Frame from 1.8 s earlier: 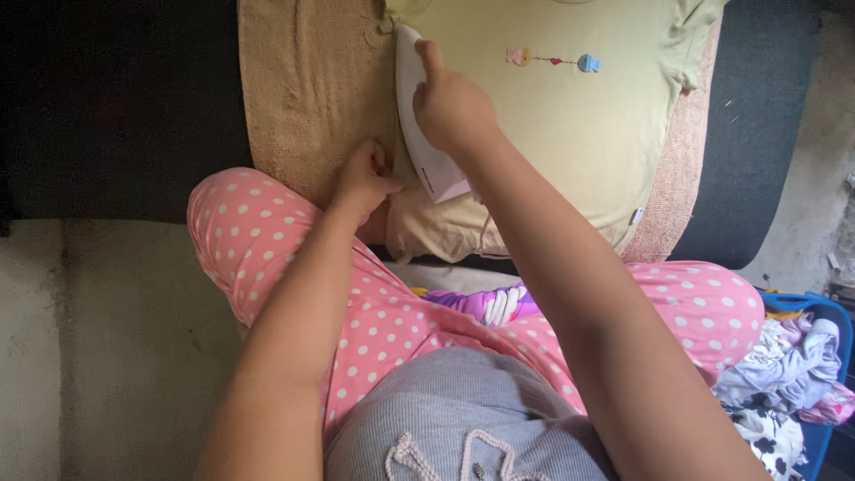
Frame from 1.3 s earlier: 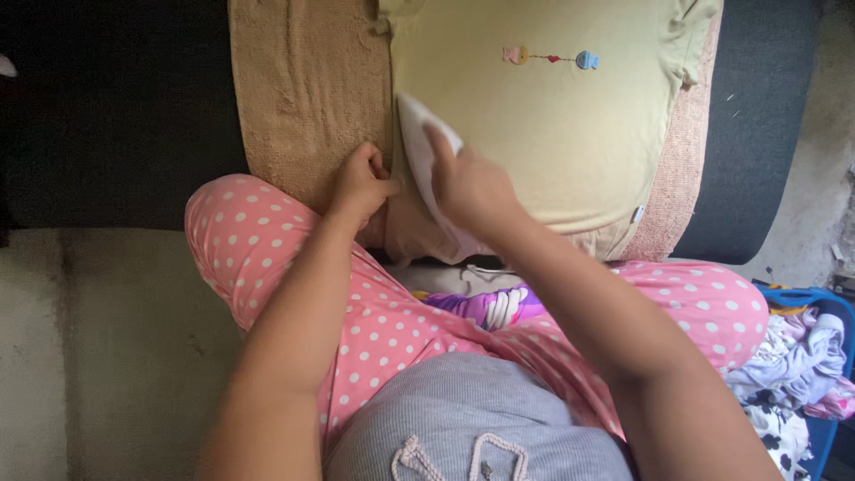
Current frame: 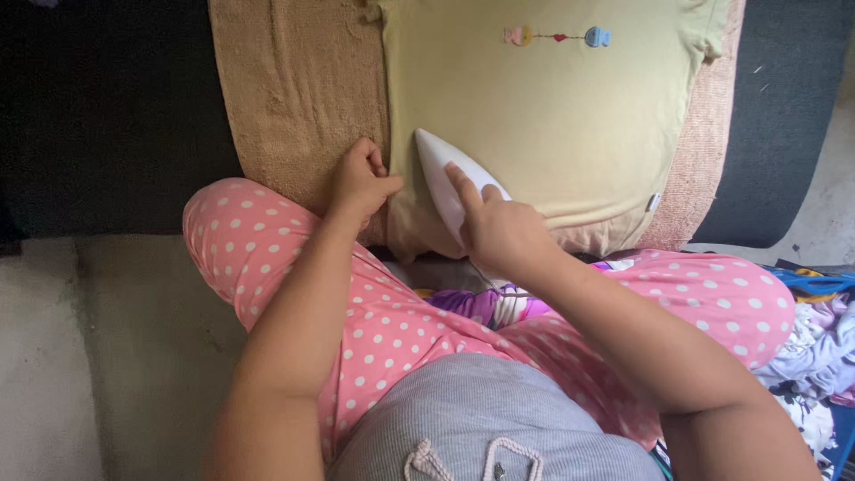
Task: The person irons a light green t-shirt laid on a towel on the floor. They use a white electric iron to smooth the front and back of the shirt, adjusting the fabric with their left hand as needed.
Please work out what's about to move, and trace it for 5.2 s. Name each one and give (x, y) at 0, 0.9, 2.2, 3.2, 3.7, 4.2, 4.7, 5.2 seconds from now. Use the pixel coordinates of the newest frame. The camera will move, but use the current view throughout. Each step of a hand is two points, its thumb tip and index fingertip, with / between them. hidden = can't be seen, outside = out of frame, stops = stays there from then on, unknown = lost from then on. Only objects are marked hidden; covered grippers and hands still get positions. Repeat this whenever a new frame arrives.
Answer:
white electric iron: (465, 195) (562, 198) (541, 166) (570, 160) (574, 105) (678, 170) (760, 137) (782, 148)
left hand: (399, 180)/(378, 169) (391, 180)/(373, 166) (386, 180)/(369, 163) (496, 155)/(490, 100) (491, 158)/(484, 100) (487, 158)/(480, 104) (477, 160)/(468, 110) (472, 159)/(466, 121)
right hand: (466, 228)/(458, 167) (569, 205)/(574, 146) (544, 171)/(550, 110) (577, 163)/(586, 107) (586, 92)/(598, 27) (702, 165)/(739, 118) (726, 168)/(774, 145) (767, 157)/(806, 161)

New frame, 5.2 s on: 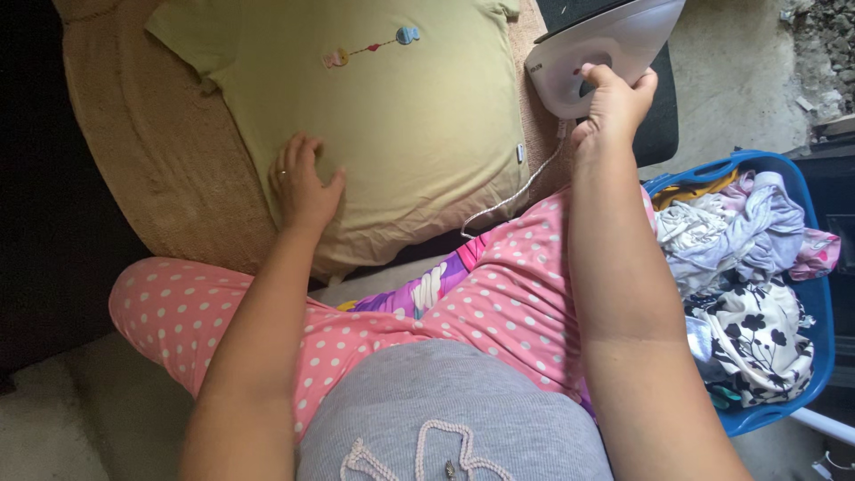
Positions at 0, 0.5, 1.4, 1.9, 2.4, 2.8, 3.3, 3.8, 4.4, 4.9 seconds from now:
white electric iron: (601, 56) (598, 20) (598, 20) (598, 20) (598, 20) (598, 20) (598, 20) (598, 20) (541, 22) (371, 77)
light green t-shirt: (382, 118) (382, 118) (370, 121) (337, 53) (321, 46) (330, 49) (346, 62) (344, 55) stops
left hand: (339, 173)/(317, 143) (317, 164)/(299, 146) (211, 36)/(217, 46) outside outside (261, 201)/(227, 176) (264, 208)/(253, 190) (400, 215)/(408, 199) (395, 198)/(389, 175) (330, 141)/(287, 101)
right hand: (590, 69)/(629, 58) (605, 42)/(655, 26) outside unknown

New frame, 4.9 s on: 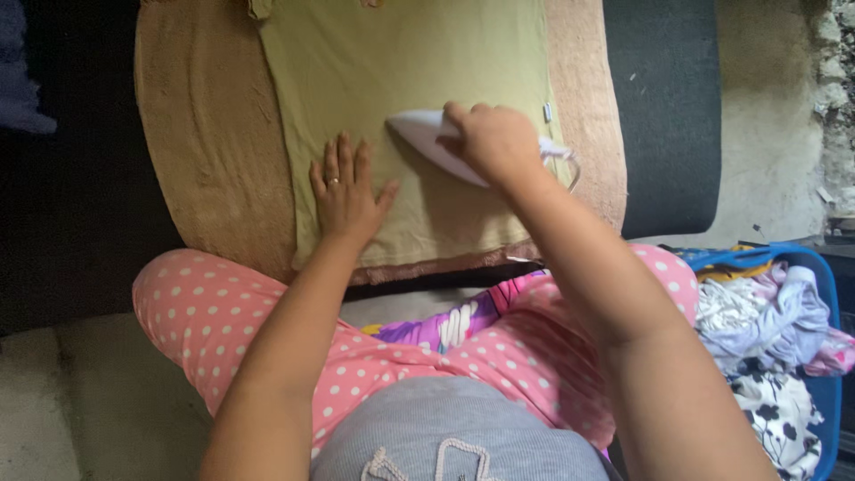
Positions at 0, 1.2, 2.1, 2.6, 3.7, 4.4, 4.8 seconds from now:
white electric iron: (465, 144) (479, 156) (386, 89) hidden (496, 113) (483, 202) (486, 247)
left hand: (393, 182)/(360, 137) (387, 185)/(355, 137) (391, 190)/(351, 142) (388, 187)/(350, 143) (470, 254)/(476, 239) (310, 223)/(280, 207) (317, 223)/(305, 223)
right hand: (443, 140)/(456, 115) (466, 191)/(479, 156) (369, 96)/(405, 73) unknown

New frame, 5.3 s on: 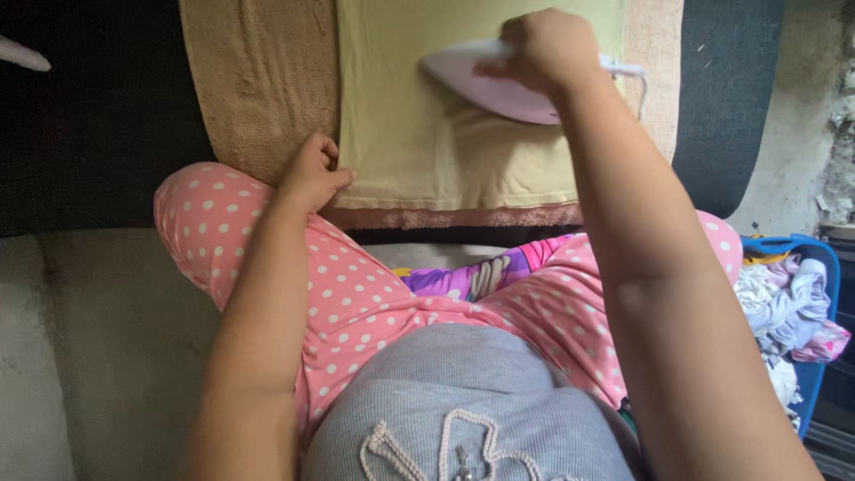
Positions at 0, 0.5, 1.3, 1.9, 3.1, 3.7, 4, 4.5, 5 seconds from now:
white electric iron: (510, 80) (570, 156) (574, 160) (530, 141) (432, 115) (447, 80) (485, 35) (428, 58) outside
left hand: (351, 175)/(338, 155) (350, 180)/(343, 151) (346, 183)/(340, 159) (361, 168)/(336, 155) (354, 155)/(341, 161) (355, 133)/(338, 146) (350, 137)/(340, 147) stops
right hand: (478, 79)/(509, 54) (537, 176)/(571, 157) (547, 171)/(579, 155) (502, 154)/(534, 132) (414, 131)/(436, 98) (425, 84)/(453, 57) (452, 30)/(482, 1) (406, 70)/(431, 38) outside

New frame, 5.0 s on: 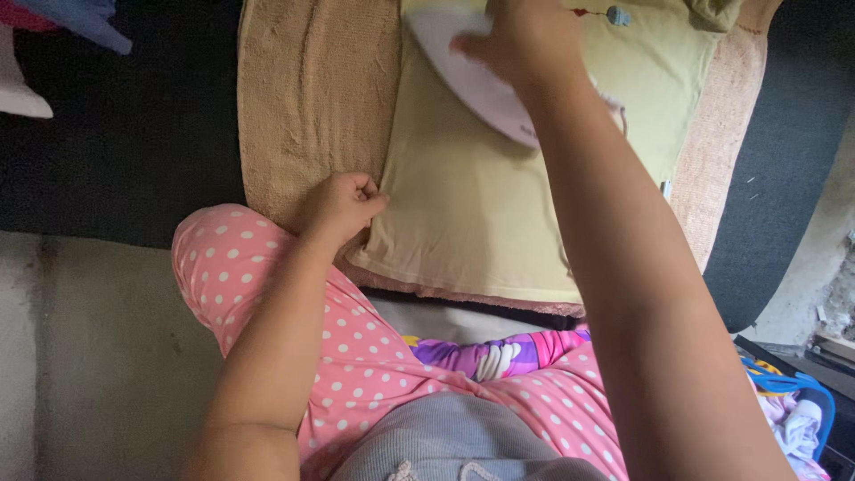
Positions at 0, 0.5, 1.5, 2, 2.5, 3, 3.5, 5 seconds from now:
white electric iron: (484, 73) (512, 228) (541, 199) (570, 203) (525, 184) (516, 210) (447, 80) (437, 168)
right hand: (457, 60)/(489, 27) (478, 241)/(509, 216) (514, 194)/(550, 174) (544, 193)/(580, 171) (522, 177)/(529, 144) (538, 218)/(527, 169) (450, 22)/(454, 11) (446, 168)/(448, 119)

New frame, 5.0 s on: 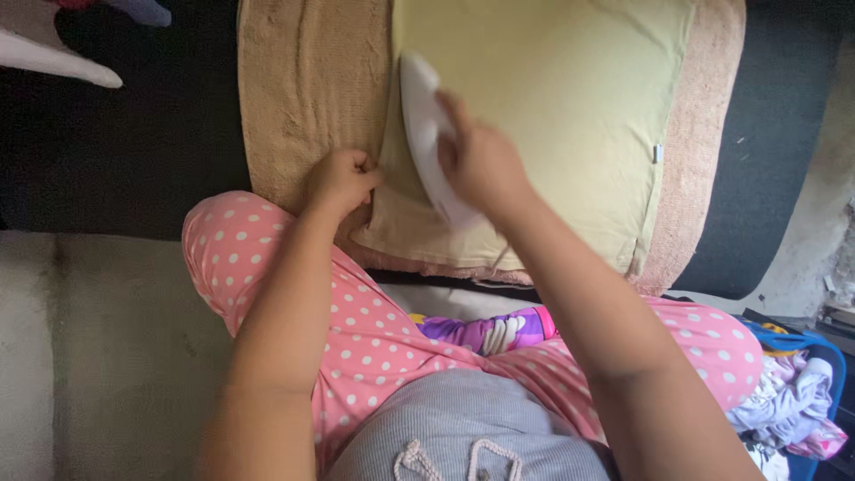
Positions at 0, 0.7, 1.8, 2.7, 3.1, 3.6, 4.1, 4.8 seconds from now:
white electric iron: (438, 143) (502, 144) (563, 187) (594, 229) (567, 88) (600, 217) (599, 97) (611, 179)
left hand: (384, 174)/(373, 182) (441, 134)/(431, 90) (489, 144)/(486, 92) (488, 147)/(487, 92) (484, 149)/(483, 95) (491, 155)/(491, 97) (519, 185)/(528, 130) (521, 186)/(532, 129)
right hand: (446, 142)/(446, 94) (512, 142)/(520, 97) (573, 197)/(585, 153) (604, 235)/(614, 192) (588, 66)/(601, 26) (610, 220)/(625, 178) (617, 74)/(635, 36) (629, 179)/(648, 138)

